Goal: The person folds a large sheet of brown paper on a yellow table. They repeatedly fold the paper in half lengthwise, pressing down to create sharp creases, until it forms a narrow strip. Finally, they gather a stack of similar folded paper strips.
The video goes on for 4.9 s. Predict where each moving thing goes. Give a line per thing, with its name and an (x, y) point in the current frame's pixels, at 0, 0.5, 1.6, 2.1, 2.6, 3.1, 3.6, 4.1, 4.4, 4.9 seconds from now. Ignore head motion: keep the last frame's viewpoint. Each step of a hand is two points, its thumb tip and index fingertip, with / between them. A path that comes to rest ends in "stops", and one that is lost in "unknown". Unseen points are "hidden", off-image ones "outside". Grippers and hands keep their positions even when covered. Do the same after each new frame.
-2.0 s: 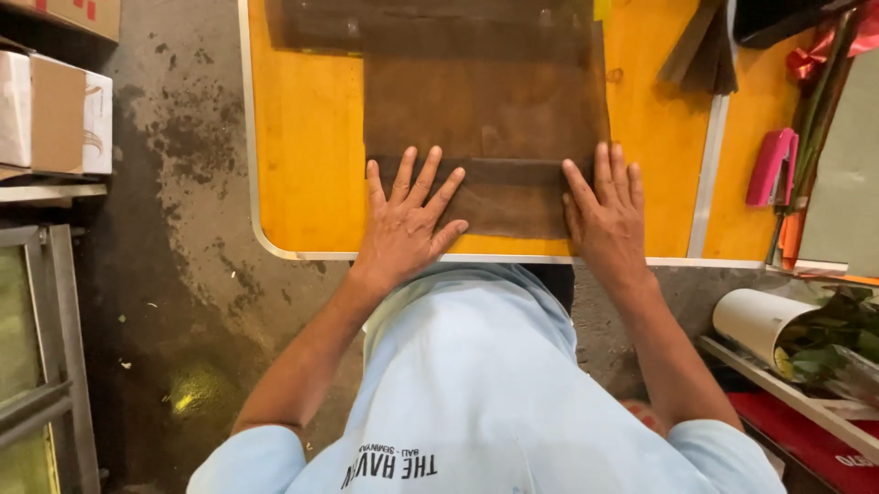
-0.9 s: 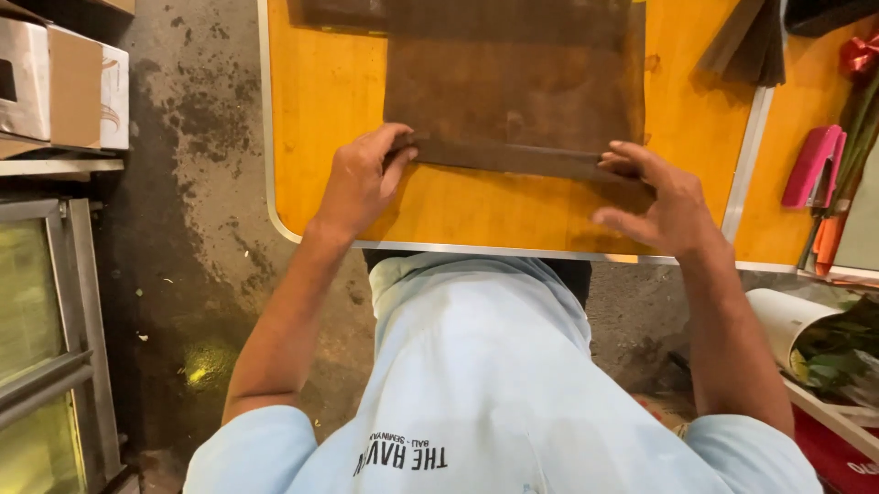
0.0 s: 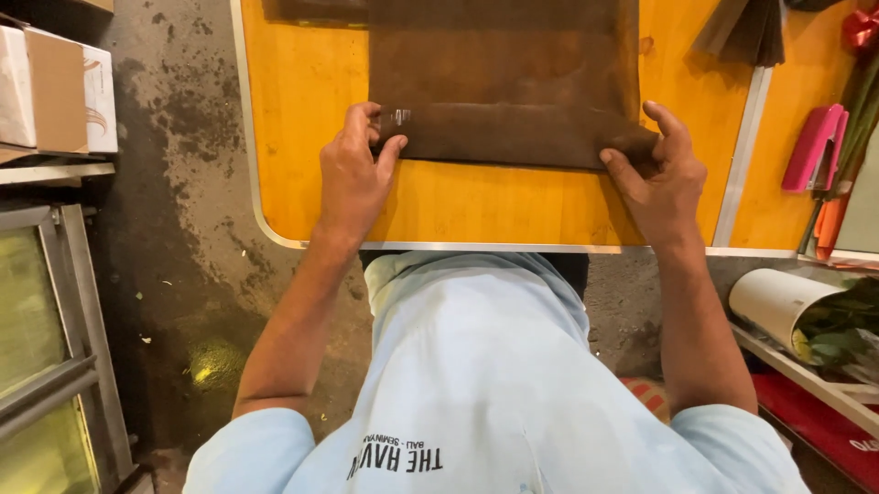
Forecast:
left hand: (401, 138)/(378, 113) (401, 140)/(382, 110) (445, 151)/(457, 140) (508, 149)/(487, 100) (519, 147)/(503, 93) (509, 145)/(546, 102) (530, 148)/(529, 95) (522, 154)/(531, 95) (531, 149)/(531, 97) (532, 150)/(529, 99)
right hand: (620, 155)/(656, 108) (604, 153)/(644, 105) (602, 150)/(636, 98) (603, 149)/(637, 99) (605, 147)/(641, 97) (604, 146)/(640, 98) (612, 145)/(654, 95) (501, 188)/(514, 143) (555, 194)/(573, 148) (584, 189)/(596, 147)

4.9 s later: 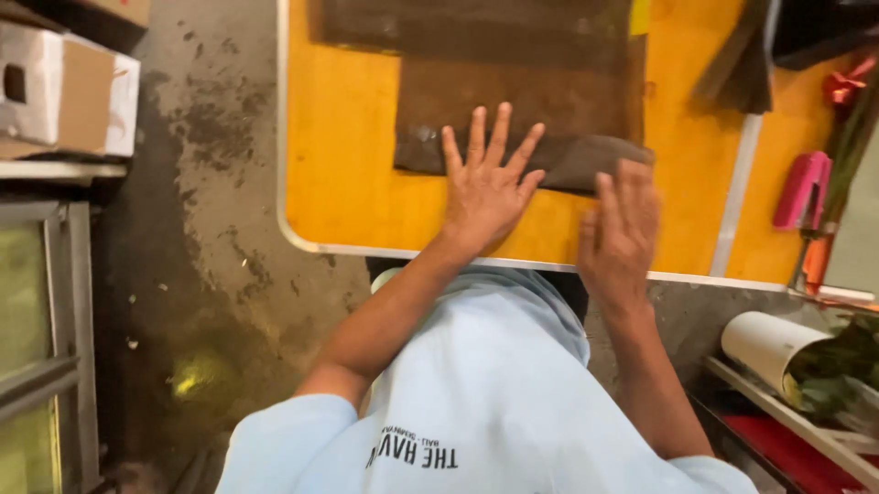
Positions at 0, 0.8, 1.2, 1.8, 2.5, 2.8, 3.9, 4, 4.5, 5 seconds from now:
left hand: (543, 174)/(542, 128) (419, 137)/(380, 87) (511, 209)/(524, 166) (499, 210)/(509, 172) (450, 173)/(466, 148) (438, 121)/(449, 125) (428, 149)/(437, 144) (428, 147)/(436, 143) (425, 147)/(438, 142) (442, 151)/(445, 142)
right hand: (590, 212)/(602, 174) (540, 201)/(546, 165) (540, 199)/(545, 164) (589, 188)/(598, 163) (541, 167)/(542, 154) (546, 160)/(543, 158) (614, 186)/(605, 181) (614, 186)/(602, 181) (631, 196)/(621, 191) (629, 198)/(622, 194)

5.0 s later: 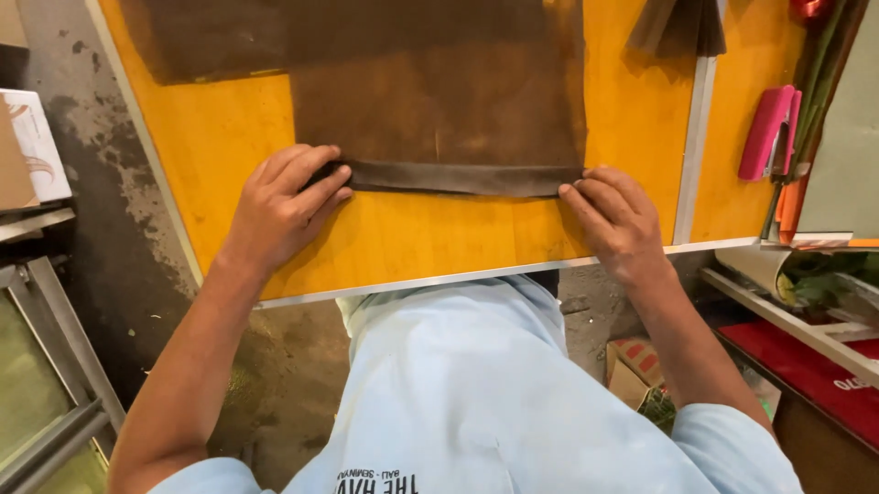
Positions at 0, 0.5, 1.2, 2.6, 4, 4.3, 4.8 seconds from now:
brown paper sheet: (438, 93) (440, 94) (441, 98) (443, 111) (439, 105) (435, 111) (434, 100)
left hand: (348, 186)/(350, 174) (345, 182)/(350, 179) (429, 186)/(449, 169) (434, 207)/(445, 163) (402, 210)/(393, 169) (380, 200)/(382, 177) (384, 191)/(386, 172)
right hand: (571, 190)/(562, 188) (574, 197)/(557, 192) (569, 192)/(555, 192) (504, 220)/(503, 177) (531, 208)/(502, 184) (538, 212)/(509, 196) (534, 202)/(505, 194)

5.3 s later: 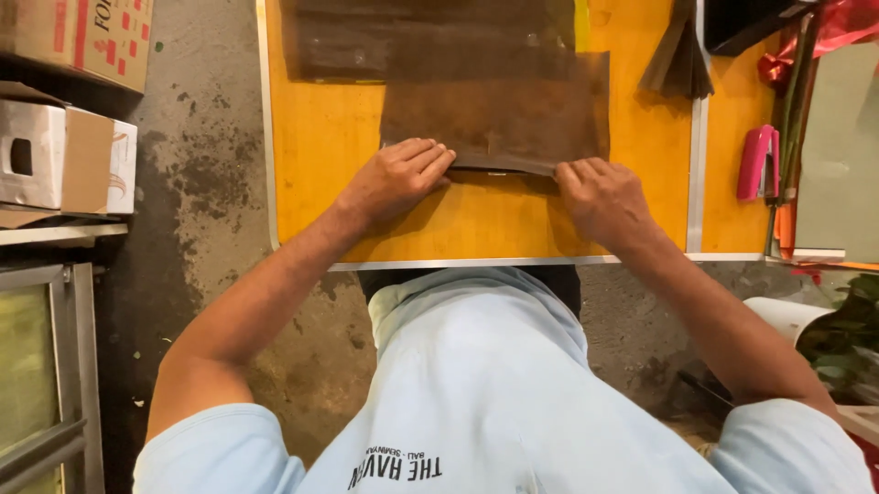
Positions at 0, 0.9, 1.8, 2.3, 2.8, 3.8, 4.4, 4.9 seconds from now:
brown paper sheet: (496, 104) (492, 178) (492, 171) (496, 180) (496, 177) (496, 168) (502, 168) (503, 161)
left hand: (448, 176)/(449, 157) (431, 115)/(423, 123) (432, 111)/(424, 110) (426, 131)/(424, 121) (419, 136)/(426, 133) (494, 139)/(505, 124) (509, 142)/(510, 123) (510, 137)/(515, 122)
right hand: (565, 183)/(564, 175) (579, 131)/(572, 120) (587, 131)/(581, 116) (592, 127)/(592, 114) (601, 125)/(591, 133) (599, 135)/(589, 127) (600, 144)/(594, 129) (554, 135)/(534, 127)

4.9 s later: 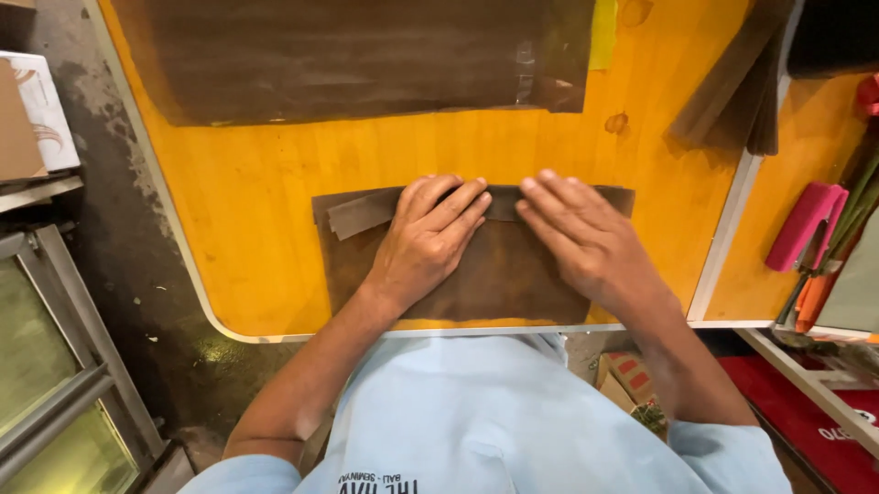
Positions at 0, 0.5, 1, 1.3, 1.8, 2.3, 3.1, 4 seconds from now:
brown paper sheet: (474, 255) (465, 259) (465, 255) (467, 261) (467, 269) (461, 274) (463, 292) (452, 245)
left hand: (485, 216)/(493, 196) (441, 214)/(446, 197) (366, 205)/(364, 201) (366, 211)/(361, 193) (363, 224)/(352, 208) (331, 222)/(341, 235) (311, 288)/(331, 273) (364, 299)/(375, 289)
right hand: (542, 225)/(517, 209) (516, 237)/(500, 213) (555, 221)/(557, 210) (564, 218)/(562, 204) (556, 223)/(567, 216) (559, 224)/(544, 188) (607, 253)/(594, 271) (540, 306)/(531, 299)

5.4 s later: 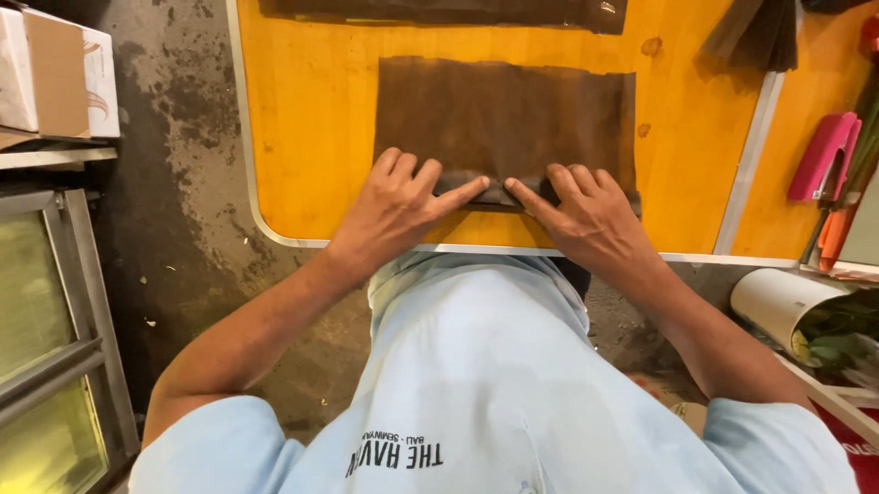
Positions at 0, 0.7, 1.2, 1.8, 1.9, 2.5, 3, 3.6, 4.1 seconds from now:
brown paper sheet: (505, 134) (510, 133) (511, 127) (519, 120) (515, 121) (522, 125) (525, 124) stops
left hand: (439, 188)/(477, 180) (478, 190)/(499, 180) (493, 175)/(501, 171) (518, 170)/(516, 164) (517, 168)/(513, 164) (514, 168)/(511, 163) (518, 165)/(513, 162) (492, 179)/(491, 161) (480, 168)/(482, 154)
right hand: (537, 205)/(518, 186) (531, 204)/(519, 184) (544, 188)/(547, 180) (547, 179)/(550, 177) (554, 180)/(560, 175) (630, 183)/(638, 188) (552, 178)/(545, 172) (547, 170)/(543, 164) (534, 181)/(514, 169)

